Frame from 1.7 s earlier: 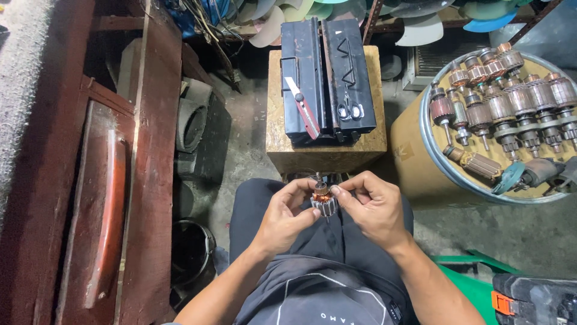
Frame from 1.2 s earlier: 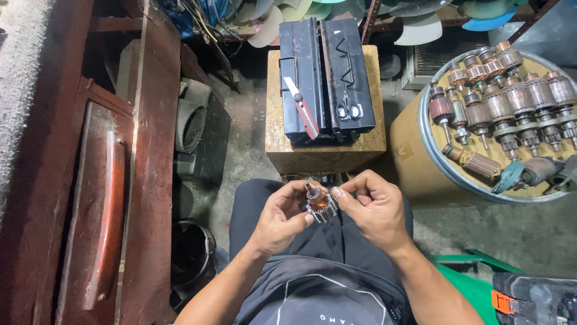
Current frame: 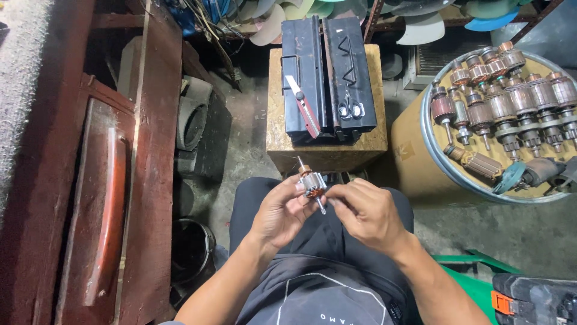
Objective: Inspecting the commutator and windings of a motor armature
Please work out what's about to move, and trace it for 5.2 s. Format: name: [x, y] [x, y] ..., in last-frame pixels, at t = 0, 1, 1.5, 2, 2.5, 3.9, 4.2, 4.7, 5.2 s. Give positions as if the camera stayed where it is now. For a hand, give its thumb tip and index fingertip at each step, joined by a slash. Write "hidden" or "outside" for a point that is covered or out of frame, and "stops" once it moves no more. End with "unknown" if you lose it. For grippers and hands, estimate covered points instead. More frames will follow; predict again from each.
small copper-wound motor armature: [312, 184] [317, 196] [317, 198] [320, 199] [323, 202] [330, 213] [332, 205] [328, 195] [332, 200]
left hand: [304, 187]/[311, 172] [324, 197]/[314, 185] [324, 201]/[314, 187] [324, 205]/[320, 184] [316, 207]/[322, 183] [321, 222]/[333, 192] [330, 213]/[332, 187] [330, 201]/[325, 182] [318, 194]/[326, 189]
right hand: [332, 196]/[323, 196] [329, 188]/[330, 187] [328, 182]/[331, 184] [331, 183]/[336, 187] [338, 187]/[344, 190] [327, 189]/[330, 189] [336, 182]/[328, 180] [328, 208]/[330, 183] [338, 204]/[329, 190]

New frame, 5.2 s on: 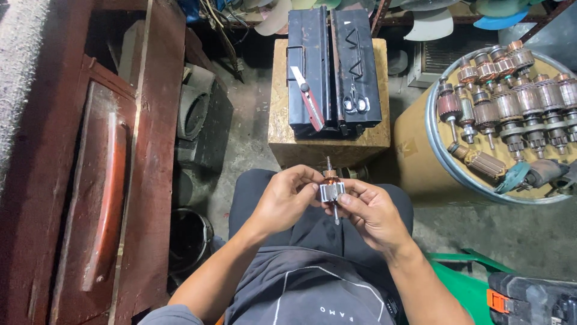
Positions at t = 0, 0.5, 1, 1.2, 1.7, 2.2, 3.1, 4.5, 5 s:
small copper-wound motor armature: [332, 191] [337, 190] [337, 192] [338, 193] [338, 194] [337, 195] [337, 195] [345, 191] [341, 192]
left hand: [318, 185]/[325, 180] [317, 181]/[319, 182] [315, 180]/[318, 180] [316, 187]/[319, 180] [318, 184]/[321, 183] [322, 182]/[322, 183] [333, 177]/[333, 176] [318, 175]/[326, 179] [319, 182]/[320, 180]
right hand: [338, 195]/[329, 181] [348, 192]/[334, 188] [349, 193]/[336, 194] [347, 195]/[338, 192] [339, 200]/[340, 187] [334, 205]/[341, 185] [338, 203]/[341, 185] [345, 197]/[346, 181] [340, 201]/[346, 181]

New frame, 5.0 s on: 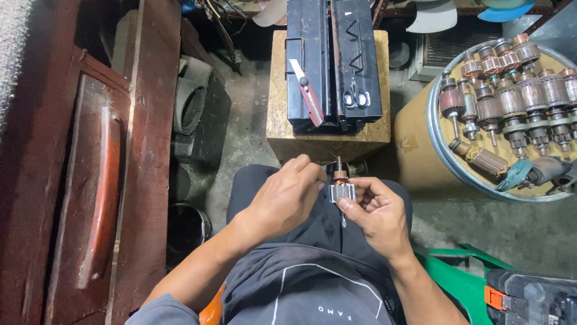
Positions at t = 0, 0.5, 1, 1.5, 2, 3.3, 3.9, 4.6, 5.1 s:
small copper-wound motor armature: [342, 192] [341, 194] [348, 192] [351, 192] [352, 191] [363, 171] [344, 186] [325, 187] [329, 193]
left hand: [319, 183]/[320, 181] [339, 179]/[337, 179] [351, 168]/[350, 167] [350, 164]/[353, 162] [340, 162]/[345, 161] [350, 209]/[356, 178] [343, 200]/[340, 157] [332, 190]/[326, 165] [328, 191]/[332, 170]
right hand: [340, 201]/[347, 181] [343, 203]/[347, 186] [350, 196]/[350, 184] [355, 197]/[354, 184] [356, 197]/[353, 182] [360, 185]/[374, 161] [356, 193]/[341, 172] [345, 191]/[341, 179] [354, 186]/[338, 179]

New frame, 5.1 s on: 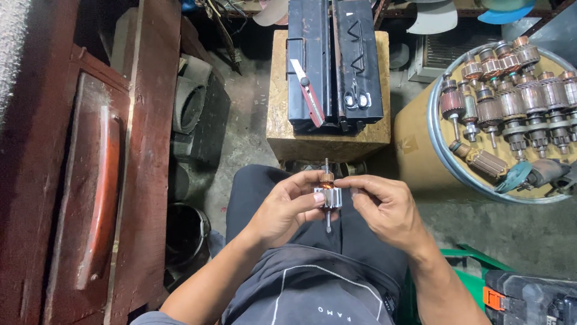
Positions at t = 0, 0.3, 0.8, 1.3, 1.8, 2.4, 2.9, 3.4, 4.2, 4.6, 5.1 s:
small copper-wound motor armature: [328, 197] [329, 201] [331, 202] [332, 201] [336, 204] [341, 213] [339, 213] [343, 209] [328, 195] [329, 199] [330, 203]
left hand: [328, 196]/[332, 174] [322, 199]/[335, 182] [320, 201]/[339, 177] [319, 201]/[333, 173] [327, 221]/[328, 189] [334, 232]/[338, 200] [332, 229]/[334, 200] [337, 225]/[341, 196] [318, 204]/[309, 165] [324, 210]/[318, 171] [330, 213]/[329, 175]
right hand: [353, 190]/[338, 183] [353, 189]/[337, 189] [355, 189]/[345, 187] [339, 215]/[346, 193] [342, 222]/[350, 192] [351, 232]/[357, 200] [348, 231]/[351, 198] [355, 228]/[357, 196] [347, 210]/[358, 181] [344, 192]/[340, 182] [342, 195]/[339, 182]

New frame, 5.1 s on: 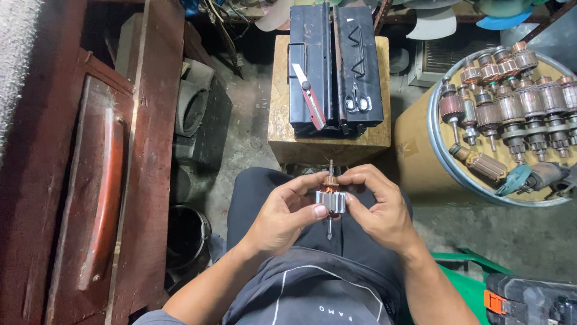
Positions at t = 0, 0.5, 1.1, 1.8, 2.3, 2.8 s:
small copper-wound motor armature: [331, 201] [327, 198] [324, 196] [327, 198] [321, 193] [310, 195]
left hand: [331, 211]/[331, 174] [329, 210]/[326, 170] [329, 202]/[327, 181] [324, 199]/[330, 179] [328, 201]/[324, 178] [329, 203]/[322, 180]
right hand: [344, 194]/[340, 181] [356, 189]/[352, 185] [344, 185]/[336, 184] [345, 176]/[342, 174] [348, 182]/[344, 182] [343, 182]/[339, 182]

